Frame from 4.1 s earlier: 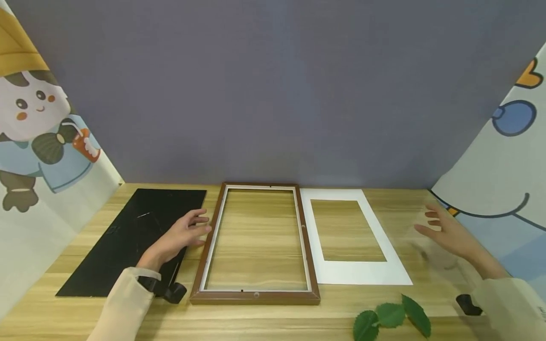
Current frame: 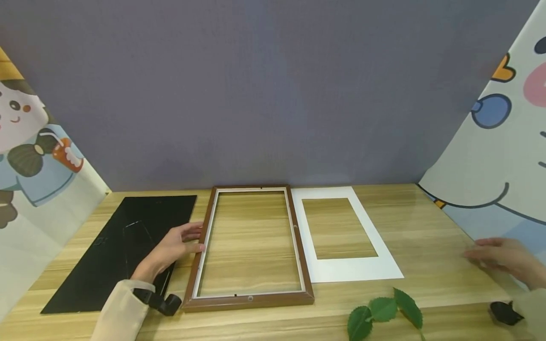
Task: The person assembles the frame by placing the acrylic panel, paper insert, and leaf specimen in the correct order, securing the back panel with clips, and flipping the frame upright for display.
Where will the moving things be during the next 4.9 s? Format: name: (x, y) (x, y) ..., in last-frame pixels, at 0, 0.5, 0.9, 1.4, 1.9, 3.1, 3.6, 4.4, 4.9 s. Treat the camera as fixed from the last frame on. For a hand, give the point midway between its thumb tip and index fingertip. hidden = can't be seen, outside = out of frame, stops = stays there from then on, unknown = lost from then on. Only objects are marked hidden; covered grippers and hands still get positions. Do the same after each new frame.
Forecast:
clear acrylic panel: hidden (414, 231) (419, 229) (421, 230) (422, 234) (425, 231) (410, 229) (383, 226) (369, 224)

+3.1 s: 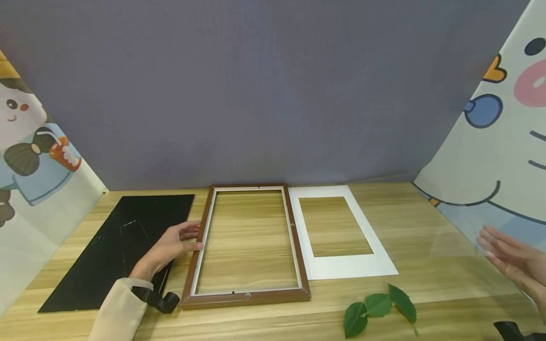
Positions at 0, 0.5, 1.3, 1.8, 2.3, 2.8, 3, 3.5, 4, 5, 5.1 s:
clear acrylic panel: (420, 228) (406, 226) (380, 224) (366, 223) (353, 223) (338, 223) (332, 224) (317, 226) (303, 227) (276, 229) (273, 229)
right hand: (502, 233) (485, 230) (448, 226) (431, 222) (415, 224) (398, 229) (393, 230) (379, 233) (362, 236) (327, 237) (323, 237)

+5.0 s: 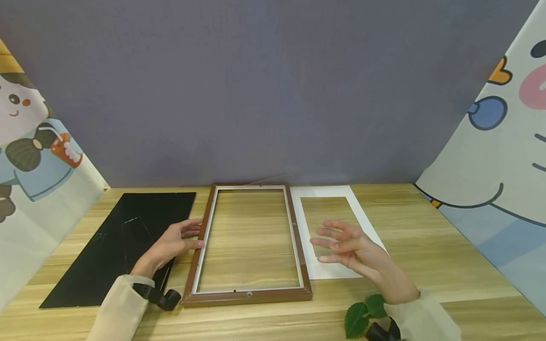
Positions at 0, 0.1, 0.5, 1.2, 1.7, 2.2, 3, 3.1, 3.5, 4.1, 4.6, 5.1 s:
clear acrylic panel: (279, 228) (276, 228) (267, 230) (257, 230) (254, 230) (253, 230) (250, 234) stops
right hand: (331, 238) (327, 237) (316, 240) (304, 240) (301, 239) (297, 240) (291, 250) (291, 250) (289, 252) (293, 251) stops

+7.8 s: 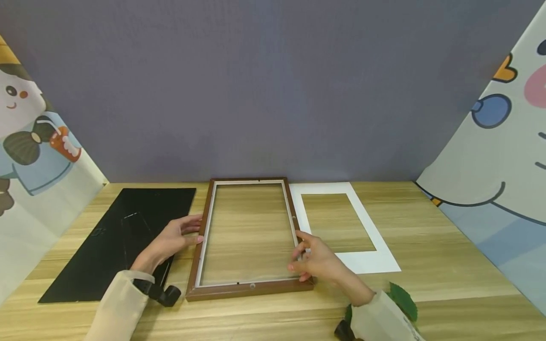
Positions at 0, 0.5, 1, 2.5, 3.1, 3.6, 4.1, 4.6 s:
right hand: (294, 250) (294, 247) (293, 250) (294, 254) (291, 252) (286, 258) stops

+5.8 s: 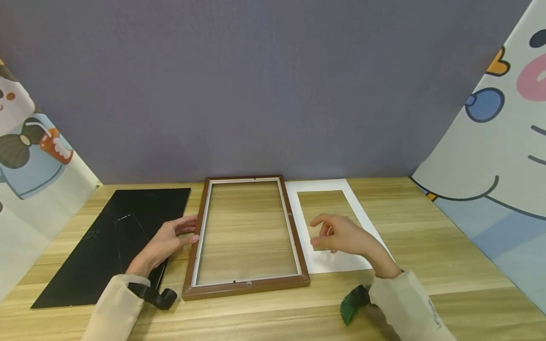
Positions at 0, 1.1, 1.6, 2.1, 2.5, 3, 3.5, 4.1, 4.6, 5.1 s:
right hand: (314, 235) (355, 215) (368, 213) (376, 216) (378, 216) (380, 217) (380, 216) (375, 216) stops

